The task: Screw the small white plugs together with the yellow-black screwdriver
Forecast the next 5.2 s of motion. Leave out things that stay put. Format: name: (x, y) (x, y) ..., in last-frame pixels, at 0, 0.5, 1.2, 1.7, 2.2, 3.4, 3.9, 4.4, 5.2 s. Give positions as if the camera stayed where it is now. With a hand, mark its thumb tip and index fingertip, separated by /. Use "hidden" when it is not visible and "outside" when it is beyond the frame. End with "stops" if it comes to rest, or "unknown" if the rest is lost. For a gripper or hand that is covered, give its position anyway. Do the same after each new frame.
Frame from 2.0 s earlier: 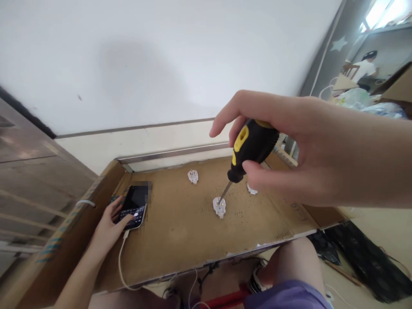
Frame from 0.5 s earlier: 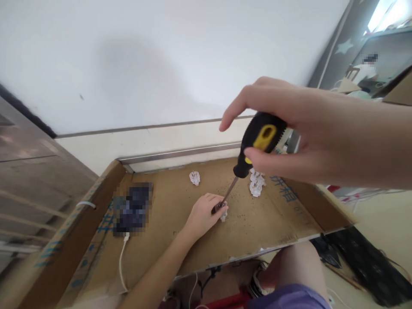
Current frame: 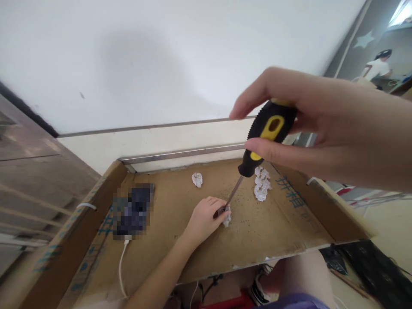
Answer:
yellow-black screwdriver: (259, 149) (259, 153) (271, 151) (294, 151) (319, 152) (294, 164) (293, 169) (292, 170) (299, 169)
left hand: (229, 212)/(229, 209) (228, 213)/(230, 209) (226, 212)/(228, 204) (222, 205)/(223, 203) (172, 193)/(166, 181) (144, 195)/(133, 184) (133, 195)/(131, 185) unknown
right hand: (252, 149)/(238, 123) (252, 156)/(242, 128) (275, 160)/(259, 135) unknown

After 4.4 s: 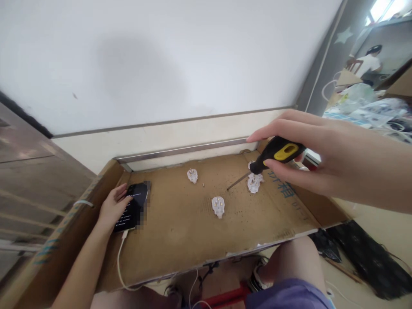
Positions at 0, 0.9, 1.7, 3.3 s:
yellow-black screwdriver: (269, 156) (273, 153) (272, 156) (237, 127)
right hand: (271, 161)/(251, 146) (274, 163)/(246, 114) (267, 165)/(245, 130) (236, 85)/(241, 102)

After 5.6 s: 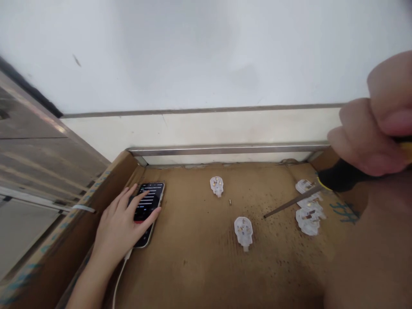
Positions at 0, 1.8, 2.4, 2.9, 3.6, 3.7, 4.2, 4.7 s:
small white plug: (243, 232) (243, 232) (229, 226) (231, 228) (234, 232) stops
left hand: (155, 208)/(149, 194) (226, 230)/(223, 202) (234, 229)/(228, 219) (234, 231)/(233, 219) (233, 220)/(235, 213) (233, 220)/(236, 214) (235, 223)/(237, 215) (240, 228)/(241, 221)

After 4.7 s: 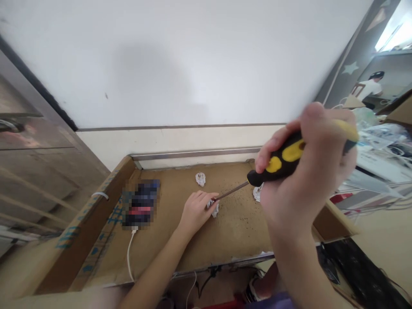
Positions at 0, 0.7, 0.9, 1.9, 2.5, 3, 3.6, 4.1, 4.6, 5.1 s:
yellow-black screwdriver: (277, 165) (270, 165) (261, 164) (256, 164) (266, 154) (267, 154) (263, 155) (266, 154) stops
small white plug: (213, 207) (212, 205) (214, 205) (216, 206) (237, 208) stops
left hand: (216, 201)/(217, 197) (218, 208)/(215, 194) (218, 209)/(216, 198) (220, 210)/(220, 199) (241, 213)/(237, 206) (240, 211)/(239, 206) (238, 208)/(238, 208) (238, 209)/(239, 205) stops
right hand: (303, 103)/(302, 138) (295, 100)/(301, 133) (282, 105)/(283, 137) (268, 114)/(270, 142) (256, 143)/(266, 131) (258, 152)/(263, 138) (259, 158)/(253, 137) (262, 155)/(266, 135) (263, 153)/(263, 138) (262, 152)/(272, 136)

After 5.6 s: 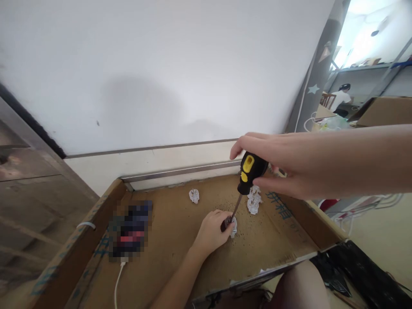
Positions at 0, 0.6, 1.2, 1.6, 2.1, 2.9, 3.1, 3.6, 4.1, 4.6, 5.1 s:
right hand: (249, 176)/(239, 161) (249, 181)/(237, 167) (249, 178)/(240, 158) (242, 180)/(237, 162) (242, 181)/(229, 158) (231, 179)/(243, 158) (240, 182)/(233, 165) (223, 181)/(224, 153) (248, 175)/(227, 159) (239, 174)/(230, 165) (234, 172)/(239, 152)

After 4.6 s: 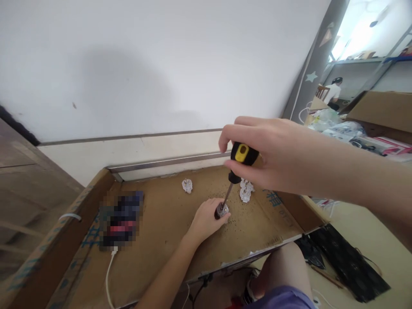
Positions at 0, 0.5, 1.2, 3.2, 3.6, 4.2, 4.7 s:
yellow-black screwdriver: (238, 167) (240, 162) (238, 166) hidden (332, 246) (322, 242) (312, 237)
small white plug: (223, 211) (224, 211) (223, 212) (193, 185) stops
small white plug: hidden hidden hidden (248, 188) (217, 206) stops
left hand: (227, 213)/(227, 203) (226, 212)/(226, 203) (230, 217)/(227, 204) (252, 195)/(251, 192) (222, 209)/(221, 201) (222, 213)/(220, 205) (223, 214)/(221, 206)
right hand: (231, 160)/(222, 151) (225, 159)/(232, 138) (237, 173)/(225, 147) unknown

